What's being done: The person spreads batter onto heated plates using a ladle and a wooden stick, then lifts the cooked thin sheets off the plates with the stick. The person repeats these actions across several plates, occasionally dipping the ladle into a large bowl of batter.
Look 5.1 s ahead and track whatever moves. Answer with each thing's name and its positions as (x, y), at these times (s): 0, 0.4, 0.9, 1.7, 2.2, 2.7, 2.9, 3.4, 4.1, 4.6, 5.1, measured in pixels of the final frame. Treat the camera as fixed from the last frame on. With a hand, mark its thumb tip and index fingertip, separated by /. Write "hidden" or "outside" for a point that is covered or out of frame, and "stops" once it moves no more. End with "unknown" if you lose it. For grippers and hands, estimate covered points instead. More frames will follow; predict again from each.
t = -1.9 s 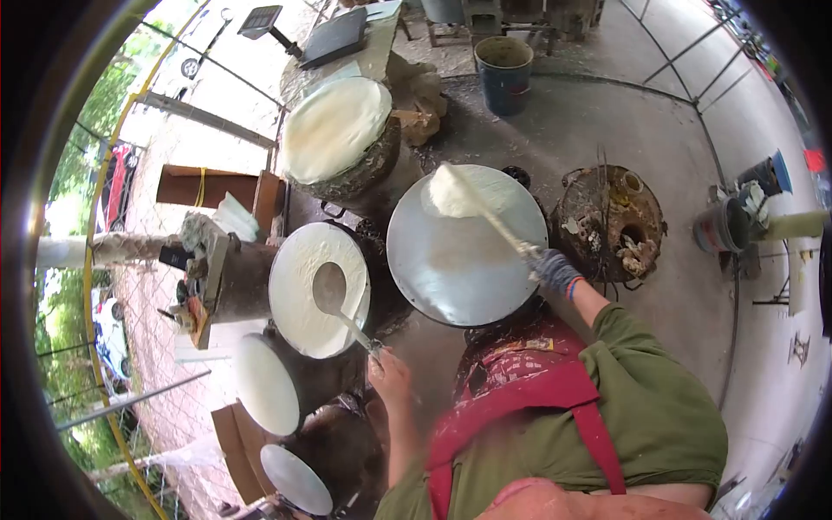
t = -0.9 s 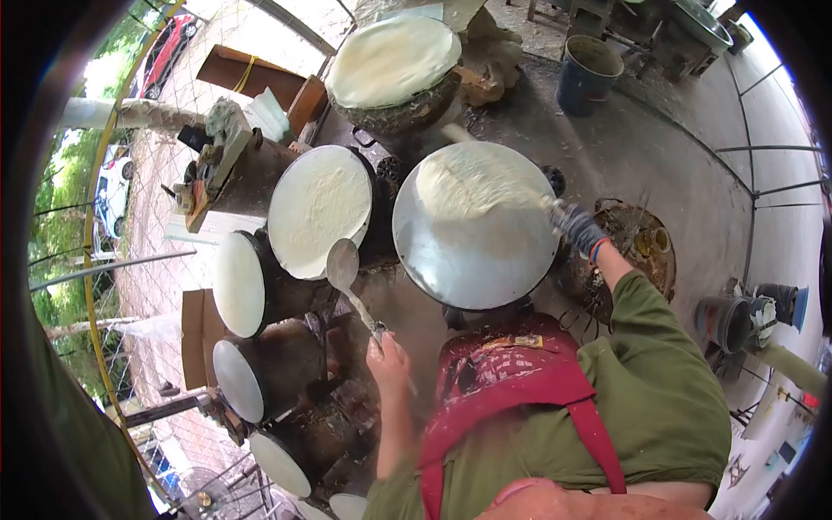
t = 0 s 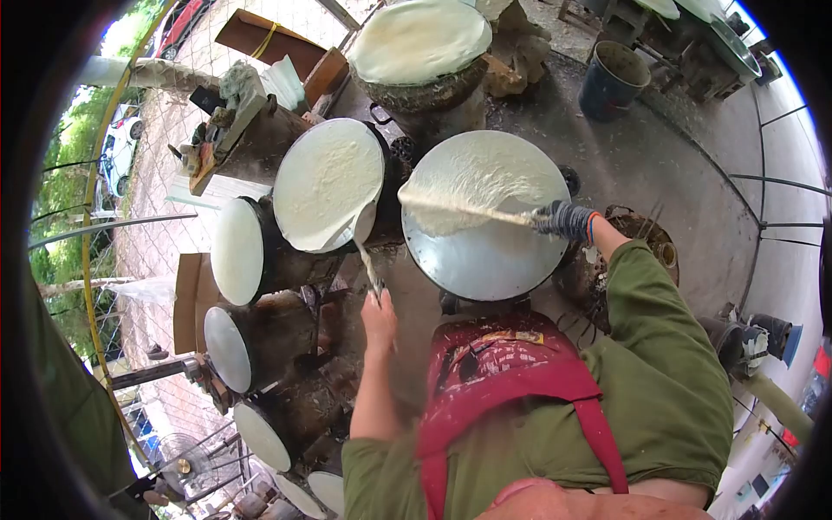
metal ladle: (365, 257) (400, 255) (399, 316) (329, 363) (377, 369) (389, 366) (395, 361) (468, 224) (457, 291) (292, 353) (195, 371)
long flat wooden stick: (491, 213) (490, 216) (495, 290) (506, 263) (542, 239) (535, 186) (543, 263) (551, 269) (481, 291) (527, 270) (217, 344)
left hand: (385, 293)/(384, 300) (401, 286)/(391, 289) (399, 350)/(398, 348) (348, 388)/(354, 390) (396, 395)/(404, 398) (409, 394)/(417, 397) (413, 388)/(422, 391) (472, 238)/(474, 250) (456, 288)/(463, 300) (292, 373)/(303, 381) (196, 372)/(203, 372)
right hand: (540, 232)/(536, 220) (537, 229)/(538, 226) (495, 325)/(483, 318) (510, 307)/(515, 304) (554, 283)/(557, 277) (554, 213)/(566, 199) (552, 291)/(563, 266) (563, 308)/(558, 310) (493, 334)/(488, 337) (524, 330)/(527, 318) (235, 357)/(234, 344)

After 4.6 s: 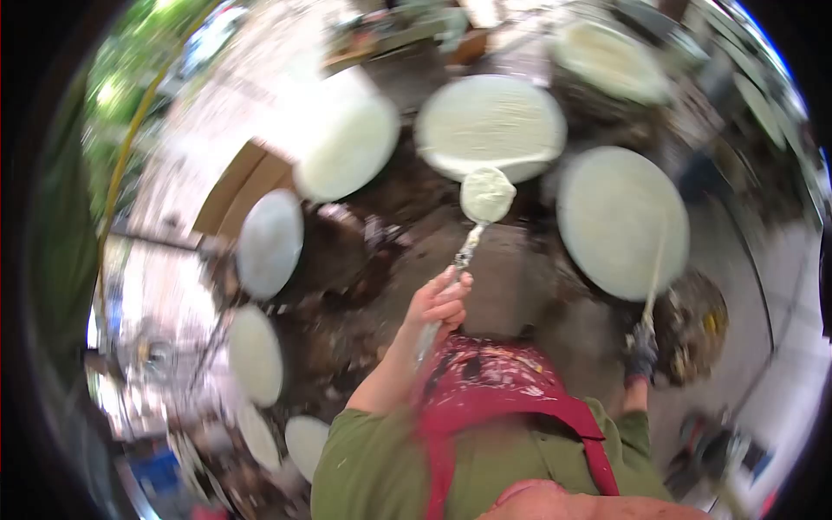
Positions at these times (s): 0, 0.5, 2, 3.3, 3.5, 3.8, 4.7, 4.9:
metal ladle: (471, 243) (231, 241) (218, 306) (242, 316) (237, 302) (247, 303) (239, 353) (240, 351)
long flat wooden stick: (654, 279) (286, 220) (265, 214) (257, 244) (263, 228) (263, 243) (281, 256) (274, 284)
left hand: (446, 270)/(467, 281) (231, 243)/(241, 247) (229, 310)/(231, 313) (250, 317)/(254, 323) (244, 306)/(247, 313) (255, 314)/(255, 320) (250, 361)/(255, 365) (253, 358)/(258, 361)
right hand: (634, 332)/(637, 322) (309, 242)/(313, 228) (279, 212)/(284, 214) (265, 217)/(272, 217) (273, 204)/(277, 204) (271, 221)/(279, 220) (288, 268)/(295, 273) (289, 278)/(297, 276)

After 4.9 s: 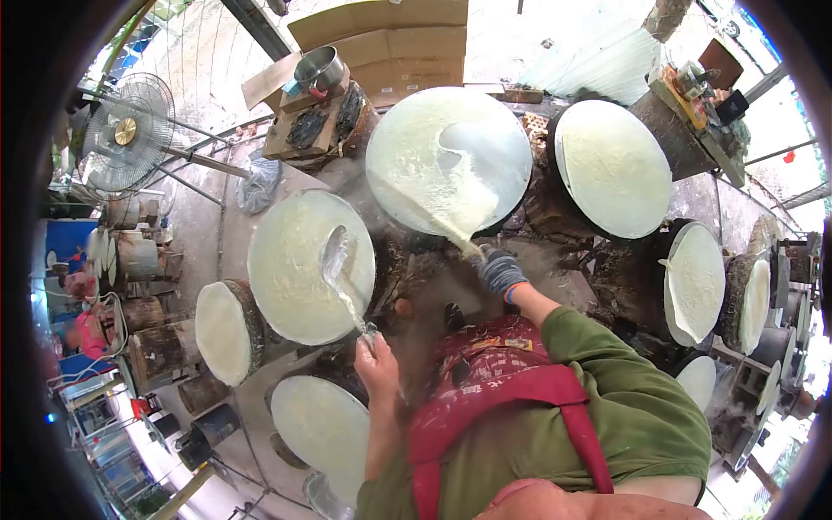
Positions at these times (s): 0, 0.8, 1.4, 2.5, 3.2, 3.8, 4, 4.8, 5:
metal ladle: (350, 304) (422, 277) (408, 290) (446, 181) (429, 217) (379, 211) (408, 211) (648, 219) (654, 209)
long flat wooden stick: (442, 225) (512, 187) (514, 158) (509, 182) (483, 210) (457, 244) (509, 233) (691, 285) (717, 275)
thin round cooked sheet: (695, 282) (695, 282) (695, 282) (695, 282) (695, 282) (695, 282) (695, 282) (712, 286) (720, 282)
left hand: (379, 337)/(382, 343) (455, 310)/(455, 312) (441, 317)/(446, 321) (459, 206)/(466, 215) (436, 221)/(444, 228) (360, 243)/(381, 246) (384, 234)/(408, 238) (635, 229)/(649, 242) (641, 221)/(651, 231)
right hand: (481, 247)/(486, 247) (544, 212)/(547, 209) (530, 182)/(533, 176) (538, 203)/(536, 205) (522, 239)/(521, 243) (494, 275)/(493, 258) (531, 286)/(532, 273) (703, 310)/(709, 295) (730, 308)/(733, 301)

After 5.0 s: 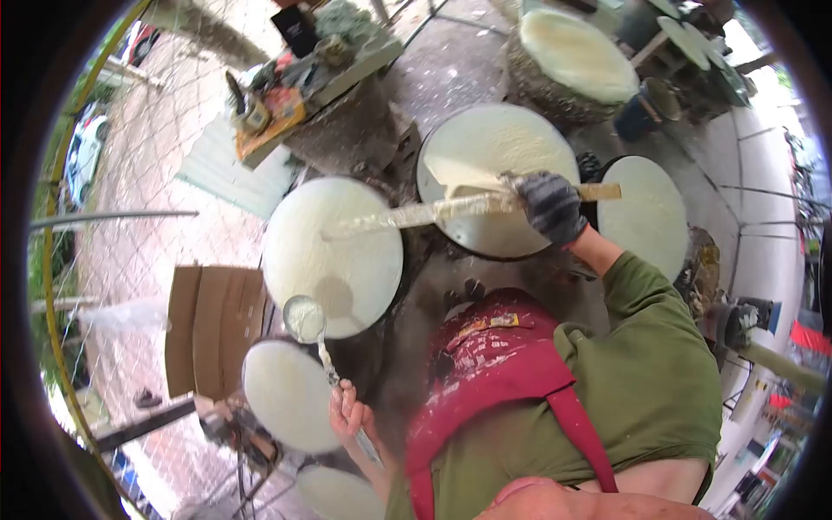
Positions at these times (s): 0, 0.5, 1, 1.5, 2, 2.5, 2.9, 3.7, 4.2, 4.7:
metal ladle: (326, 360) (364, 326) (453, 359) (516, 510) (564, 519) (579, 501) (600, 519) outside (580, 373) (554, 162)
long flat wooden stick: (465, 208) (660, 40) (638, 71) (629, 295) (533, 495) (567, 494) (599, 491) (543, 459) (611, 269) (581, 178)
thin round cooked sheet: (498, 162) (568, 21) (569, 59) (576, 57) stops
left hand: (330, 394)/(342, 386) (366, 360)/(384, 348) (461, 398)/(478, 381) (538, 516)/(541, 506) (571, 518)/(574, 514) (583, 499)/(589, 494) (609, 517)/(608, 514) outside (573, 394)/(592, 392) (563, 165)/(562, 174)
right hand: (528, 192)/(521, 182) outside/(632, 0) (624, 79)/(635, 82) (565, 188)/(556, 176) (564, 484)/(556, 481) (585, 486)/(570, 487) (617, 475)/(612, 468) (591, 444)/(579, 440) (635, 307)/(633, 291) (596, 222)/(597, 209)

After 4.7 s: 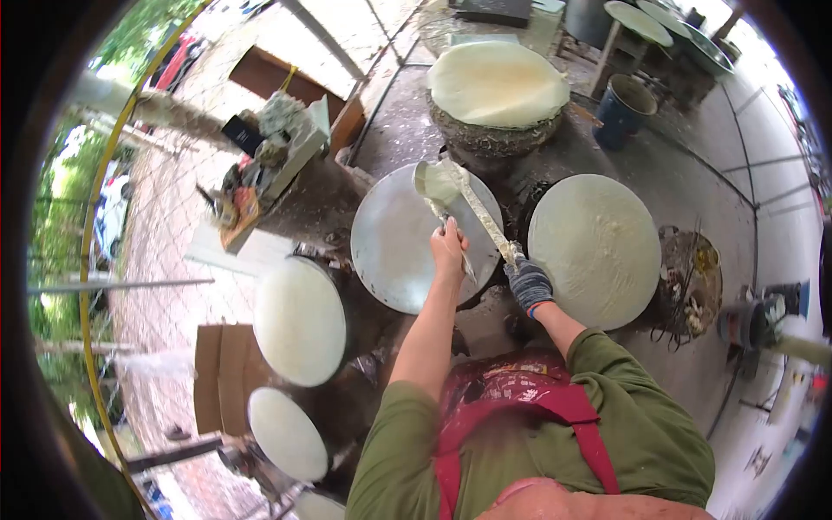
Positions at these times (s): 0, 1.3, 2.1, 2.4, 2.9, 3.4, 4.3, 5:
metal ladle: (442, 218) (335, 319) (343, 330) (333, 304) (360, 303) (325, 334) (340, 387) (359, 372)
long flat wooden stick: (489, 224) (439, 223) (428, 238) (422, 234) (434, 247) (395, 300) (461, 298) (471, 203)
left hand: (450, 219)/(457, 227) (353, 334)/(359, 339) (365, 345)/(370, 351) (351, 321)/(351, 328) (365, 331)/(359, 335) (343, 368)/(344, 368) (365, 406)/(368, 408) (385, 396)/(392, 398)
right hand: (511, 266)/(516, 251) (470, 243)/(472, 242) (465, 234)/(466, 236) (466, 230)/(464, 227) (477, 243)/(475, 240) (409, 326)/(405, 320) (479, 318)/(486, 314) (482, 210)/(494, 203)

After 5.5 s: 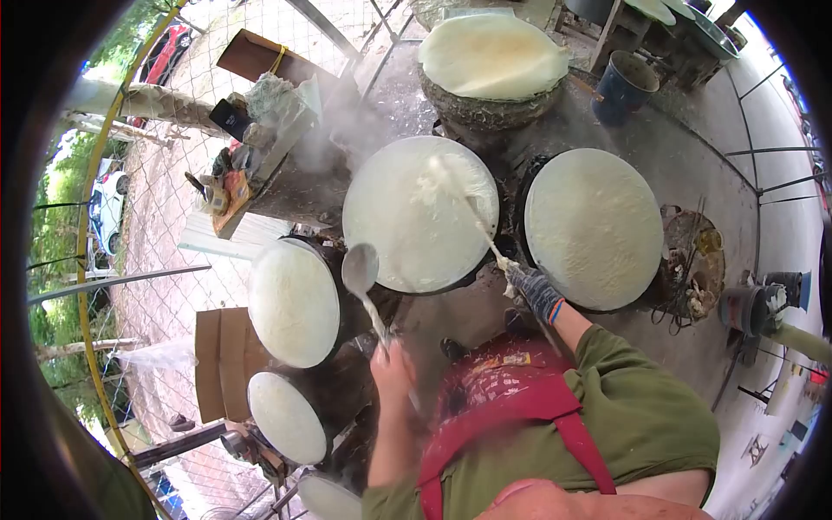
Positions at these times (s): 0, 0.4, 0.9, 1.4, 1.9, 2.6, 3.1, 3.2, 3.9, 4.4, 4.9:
metal ladle: (374, 316) (404, 194) (422, 250) (349, 335) (301, 479) outside outside outside outside outside outside
long flat wooden stick: (491, 244) (504, 247) (457, 269) (485, 263) (357, 271) (230, 289) outside outside (294, 504) (306, 487) (298, 498)
thin round cooked sheet: (294, 303) (294, 303) (294, 303) (294, 303) (294, 303) (288, 312) (290, 462) (305, 489) (344, 501) stops
left hand: (393, 339)/(403, 344) (409, 202)/(416, 212) (428, 249)/(432, 255) (350, 363)/(362, 366) (311, 491)/(319, 487) outside outside outside outside outside outside
right hand: (511, 265)/(507, 264) (521, 266)/(521, 272) (480, 285)/(475, 289) (502, 275)/(502, 270) (393, 285)/(385, 261) (251, 281)/(242, 271) (267, 506)/(259, 505) outside (306, 507)/(300, 502) (318, 493)/(314, 483) (313, 500)/(304, 492)

